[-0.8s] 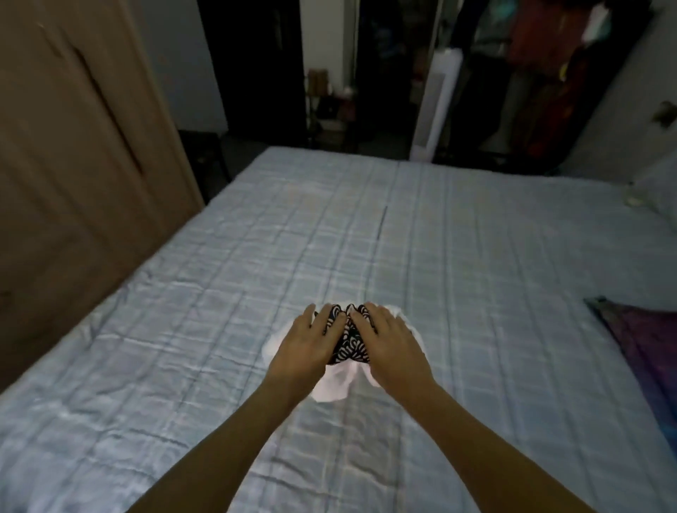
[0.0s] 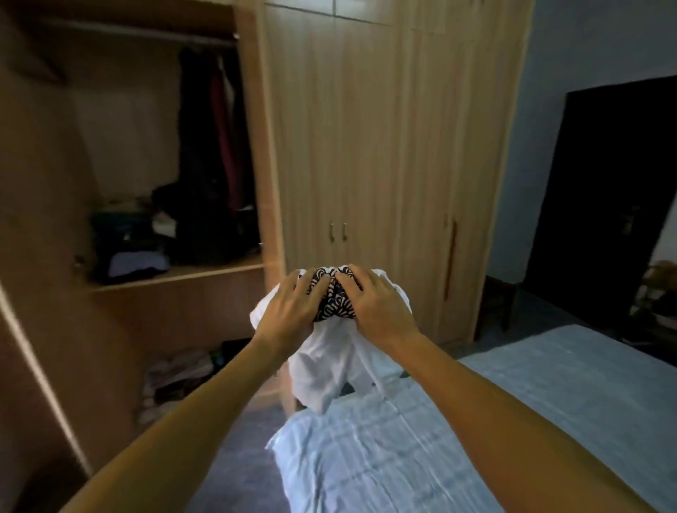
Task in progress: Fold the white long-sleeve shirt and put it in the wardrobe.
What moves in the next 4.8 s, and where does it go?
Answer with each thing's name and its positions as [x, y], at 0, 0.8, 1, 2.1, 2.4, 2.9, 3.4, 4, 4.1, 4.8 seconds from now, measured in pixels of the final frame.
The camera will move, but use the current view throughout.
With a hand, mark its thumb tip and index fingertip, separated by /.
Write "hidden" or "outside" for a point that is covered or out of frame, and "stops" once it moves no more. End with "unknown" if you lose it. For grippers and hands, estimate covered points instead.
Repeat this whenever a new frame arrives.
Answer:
white shirt with black floral print: [333, 328] [48, 294] [71, 276] [132, 224] [122, 213] [132, 240] [134, 253] [132, 252] [130, 244] [129, 251]
left hand: [301, 310]/[323, 278] [1, 282]/[20, 246] [29, 269]/[47, 235] [108, 221]/[115, 199] [100, 211]/[107, 194] [123, 236]/[123, 233] [142, 257]/[133, 244] [130, 253]/[127, 246] [124, 243]/[124, 241] [120, 243]/[114, 238]
right hand: [357, 303]/[342, 275] [78, 270]/[51, 240] [97, 257]/[74, 230] [145, 216]/[128, 198] [134, 208]/[119, 191] [139, 240]/[134, 232] [134, 250]/[136, 244] [130, 247]/[133, 243] [130, 235]/[134, 238] [134, 238]/[135, 236]

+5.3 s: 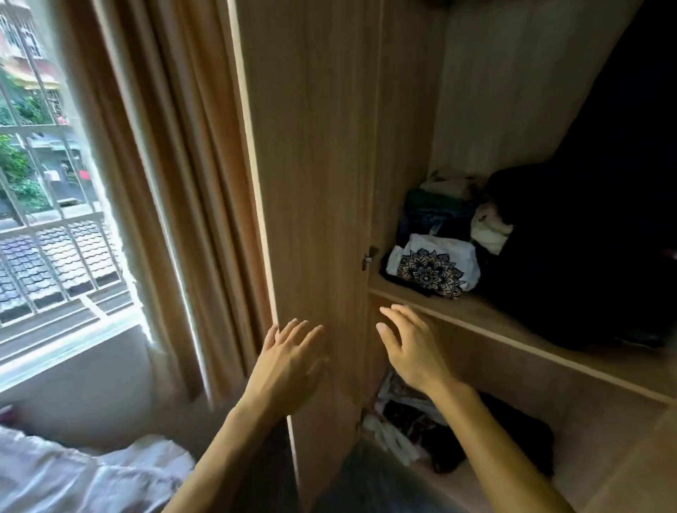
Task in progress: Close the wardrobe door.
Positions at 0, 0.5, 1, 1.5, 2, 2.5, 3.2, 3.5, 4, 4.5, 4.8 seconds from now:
light wooden wardrobe door: [312, 233] [312, 233] [321, 183] [404, 193] [437, 178] [427, 173] [424, 209] stops
light wooden wardrobe door: [651, 476] [651, 476] [651, 476] [651, 476] [651, 476] [651, 476] [651, 476] [651, 476] [651, 476] outside outside
left hand: [323, 363]/[321, 330] [255, 254]/[238, 232] [272, 255]/[267, 229] [383, 288]/[387, 236] [494, 258]/[498, 206] [516, 239]/[516, 193] [533, 297]/[535, 280] [660, 391]/[657, 378] outside outside outside
right hand: [379, 323]/[380, 308] [274, 271]/[285, 259] [283, 234]/[298, 225] [383, 255]/[399, 244] [484, 234]/[494, 224] [519, 234]/[524, 225] [563, 300]/[576, 290] outside outside outside outside

